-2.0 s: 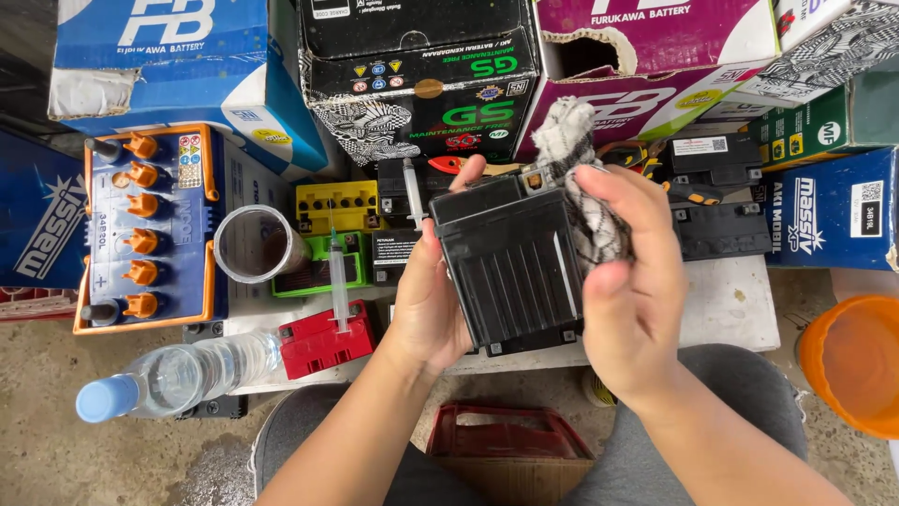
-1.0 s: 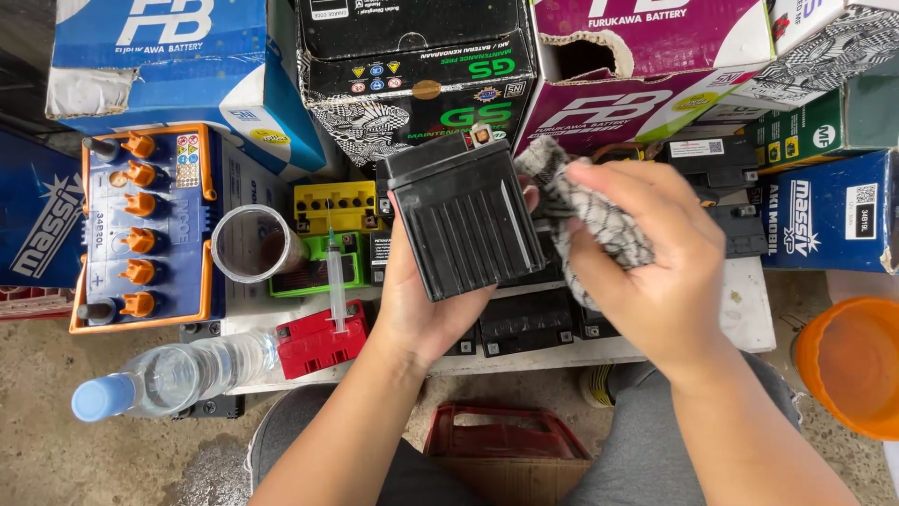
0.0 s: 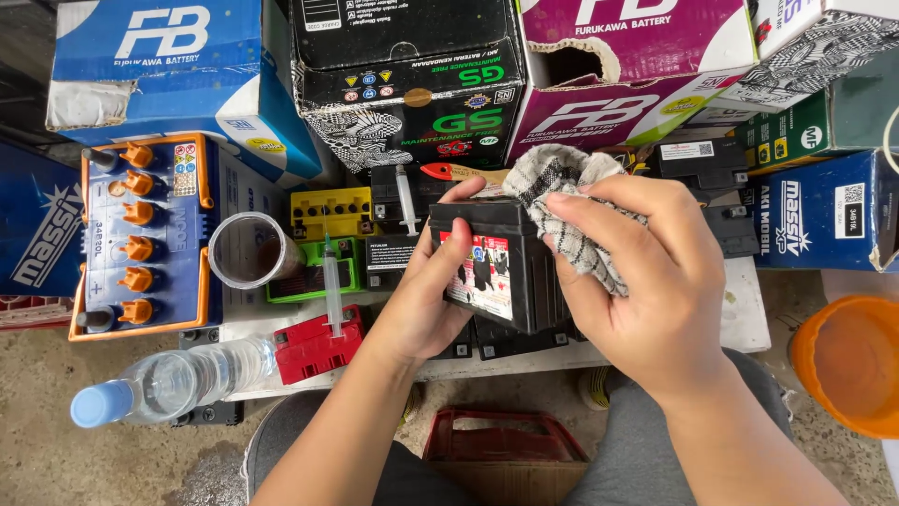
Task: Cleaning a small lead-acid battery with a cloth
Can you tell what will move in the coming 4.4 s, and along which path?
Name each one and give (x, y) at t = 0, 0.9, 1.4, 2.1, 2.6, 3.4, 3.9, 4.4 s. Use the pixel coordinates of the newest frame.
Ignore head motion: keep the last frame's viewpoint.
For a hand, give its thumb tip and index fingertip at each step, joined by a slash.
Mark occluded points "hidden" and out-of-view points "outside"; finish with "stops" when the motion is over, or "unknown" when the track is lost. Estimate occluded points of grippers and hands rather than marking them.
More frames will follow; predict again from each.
small black battery with red warning label: (499, 263) (483, 219) (493, 273) (485, 263) (456, 216) (466, 218) (464, 252) (465, 262)
grey and white checked cloth: (569, 211) (494, 276) (574, 220) (571, 205) (506, 258) (509, 257) (524, 241) (543, 241)
left hand: (464, 224)/(483, 183) (418, 200)/(460, 165) (466, 241)/(477, 184) (460, 238)/(463, 176) (381, 193)/(429, 146) (400, 189)/(447, 153) (405, 211)/(455, 162) (416, 225)/(449, 157)
right hand: (560, 236)/(562, 200) (507, 325)/(480, 294) (572, 232)/(572, 203) (566, 224)/(568, 199) (512, 294)/(507, 260) (519, 281)/(510, 249) (533, 270)/(520, 246) (540, 260)/(544, 227)

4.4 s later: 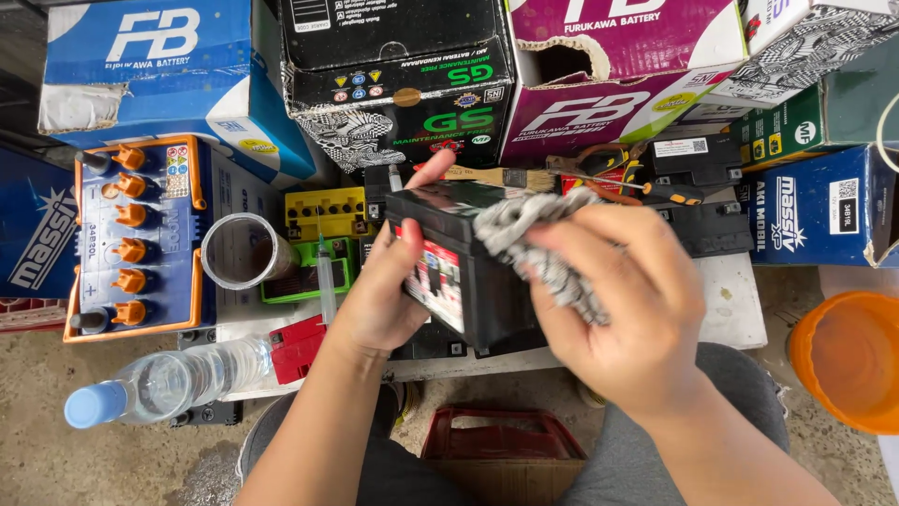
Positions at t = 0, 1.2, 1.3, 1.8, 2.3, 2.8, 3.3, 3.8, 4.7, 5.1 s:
small black battery with red warning label: (464, 263) (488, 207) (490, 214) (462, 253) (447, 226) (462, 238) (467, 261) (465, 248) (493, 240) (500, 237)
grey and white checked cloth: (541, 242) (569, 258) (568, 271) (573, 211) (576, 203) (653, 168) (547, 200) (547, 197) (555, 223) (560, 212)
left hand: (414, 226)/(447, 157) (388, 202)/(408, 147) (384, 206)/(428, 146) (345, 244)/(439, 147) (337, 218)/(427, 154) (360, 231)/(430, 162) (399, 251)/(458, 168) (429, 239)/(462, 167) (493, 247)/(452, 168) (504, 249)/(458, 167)
right hand: (538, 261)/(542, 228) (548, 221)/(536, 184) (558, 228)/(526, 196) (543, 250)/(551, 177) (601, 172)/(586, 161) (680, 179)/(718, 126) (534, 222)/(533, 198) (531, 210)/(531, 191) (523, 232)/(538, 192) (539, 221)/(545, 181)

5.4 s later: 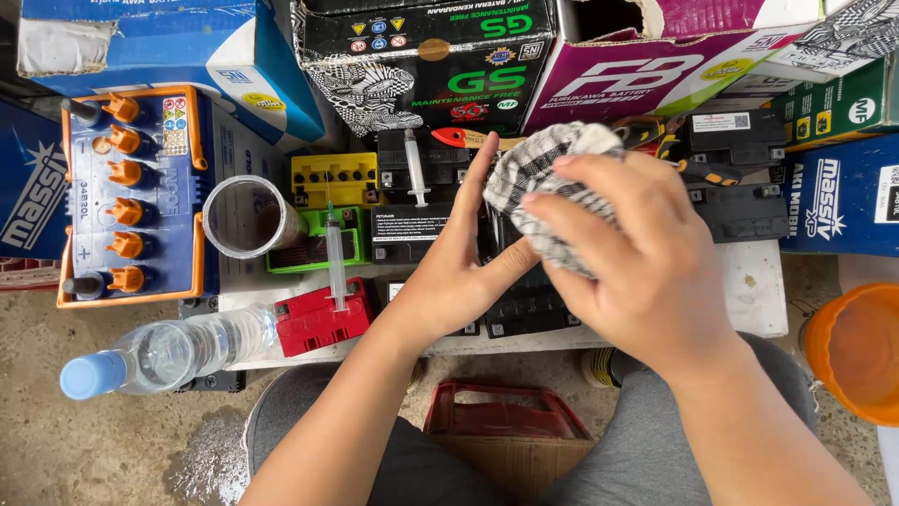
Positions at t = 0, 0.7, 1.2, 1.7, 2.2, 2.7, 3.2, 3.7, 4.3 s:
small black battery with red warning label: (517, 225) (525, 220) (525, 222) (531, 216) stops
grey and white checked cloth: (551, 186) (579, 190) (562, 185) (579, 192) (593, 232) (590, 265) (588, 241) (590, 216) (620, 213)
left hand: (541, 238)/(493, 134) (537, 235)/(498, 135) (541, 239)/(500, 136) (536, 224)/(498, 133) (537, 227)/(506, 137) (538, 218)/(509, 136) (536, 223)/(509, 138) (533, 214)/(507, 135) (533, 214)/(504, 133)
right hand: (531, 228)/(539, 196) (575, 216)/(560, 194) (555, 221)/(546, 198) (576, 220)/(562, 194) (584, 264)/(577, 249) (598, 303)/(571, 284) (582, 275)/(558, 249) (578, 245)/(575, 218) (592, 215)/(594, 186)

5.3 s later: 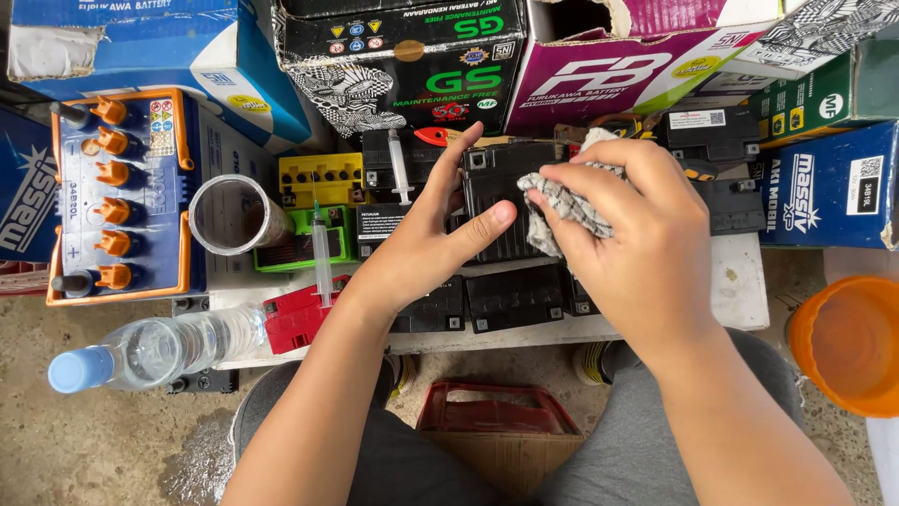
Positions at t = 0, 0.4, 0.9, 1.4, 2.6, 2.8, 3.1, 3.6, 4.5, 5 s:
small black battery with red warning label: (513, 200) (511, 202) (505, 204) (512, 199) (512, 204) (511, 204) (510, 201) (515, 209) (520, 204) (476, 207)
grey and white checked cloth: (573, 200) (566, 210) (543, 221) (525, 246) (541, 271) (548, 251) (548, 236) (578, 308) (595, 200) (544, 227)
left hand: (507, 210)/(482, 128) (487, 188)/(487, 133) (490, 198)/(494, 140) (490, 205)/(498, 148) (499, 231)/(494, 144) (499, 234)/(495, 144) (498, 233)/(496, 145) (503, 238)/(499, 147) (509, 216)/(484, 129) (450, 182)/(456, 114)
right hand: (540, 189)/(548, 167) (553, 209)/(544, 186) (535, 213)/(519, 195) (532, 259)/(502, 243) (552, 282)/(521, 265) (538, 251)/(527, 229) (543, 238)/(530, 217) (577, 330)/(555, 298) (583, 154)/(581, 148) (538, 207)/(546, 184)

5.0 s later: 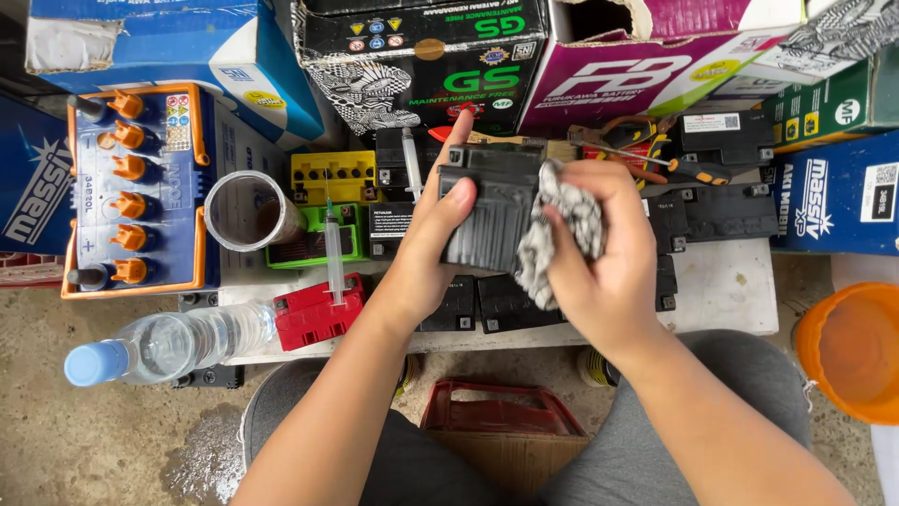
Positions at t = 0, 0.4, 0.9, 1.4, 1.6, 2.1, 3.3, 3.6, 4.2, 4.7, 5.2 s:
small black battery with red warning label: (490, 208) (464, 227) (461, 233) (482, 245) (486, 244) (488, 211) (531, 239) (522, 241) (516, 236) stops
grey and white checked cloth: (558, 229) (565, 211) (568, 213) (546, 268) (577, 208) (544, 261) (605, 252) (577, 204) (555, 216) (548, 272) (547, 229)
left hand: (466, 183)/(470, 115) (408, 194)/(463, 126) (399, 201)/(466, 129) (440, 227)/(478, 137) (448, 236)/(472, 134) (492, 248)/(433, 126) (545, 308)/(508, 156) (533, 318)/(496, 162) (524, 314)/(480, 158) (519, 323)/(497, 179) (513, 325)/(498, 180)
right hand: (552, 209)/(560, 186) (572, 205)/(564, 170) (576, 205)/(569, 172) (527, 263)/(547, 232) (579, 199)/(582, 166) (525, 256)/(522, 226) (563, 255)/(567, 231) (546, 199)/(560, 179) (534, 212)/(525, 186) (558, 285)/(524, 255) (535, 232)/(526, 200)

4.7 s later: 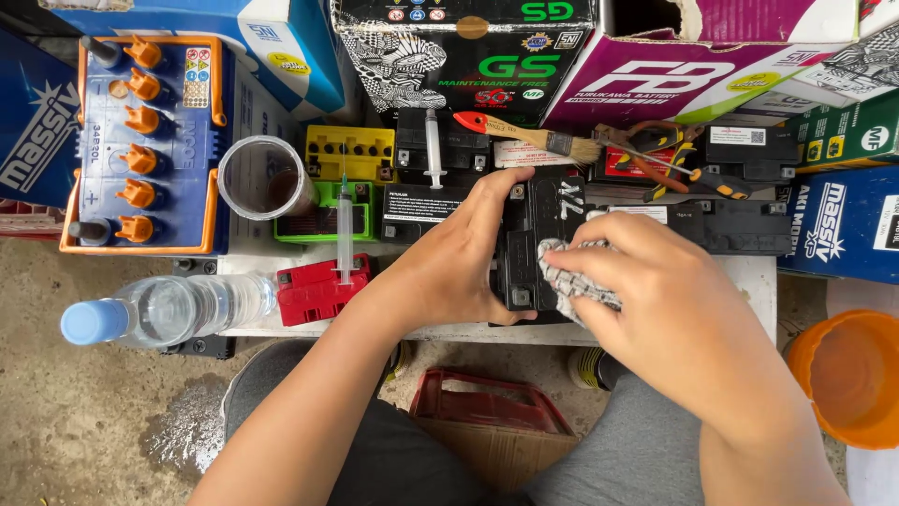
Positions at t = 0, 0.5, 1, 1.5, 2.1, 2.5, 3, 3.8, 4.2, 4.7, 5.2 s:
small black battery with red warning label: (539, 242) (539, 242) (541, 243) (539, 241) (541, 240) (538, 248) (540, 247) (513, 258) (538, 252) stops
grey and white checked cloth: (573, 277) (576, 232) (574, 196) (535, 291) (541, 276) (571, 235) (587, 197) (521, 232) (580, 217) (572, 220) (574, 242)
left hand: (535, 326)/(529, 176) (528, 327)/(530, 176) (527, 324)/(529, 176) (506, 328)/(531, 179) (504, 326)/(534, 178) (513, 328)/(532, 179) stops
right hand: (581, 291)/(550, 257) (564, 234)/(558, 201) (565, 177)/(560, 153) (545, 310)/(523, 269) (546, 281)/(524, 248) (570, 242)/(554, 203) (576, 178)/(574, 153) (526, 244)/(542, 238) (553, 201)/(544, 179) (558, 213)/(562, 189) (560, 227)/(556, 201)

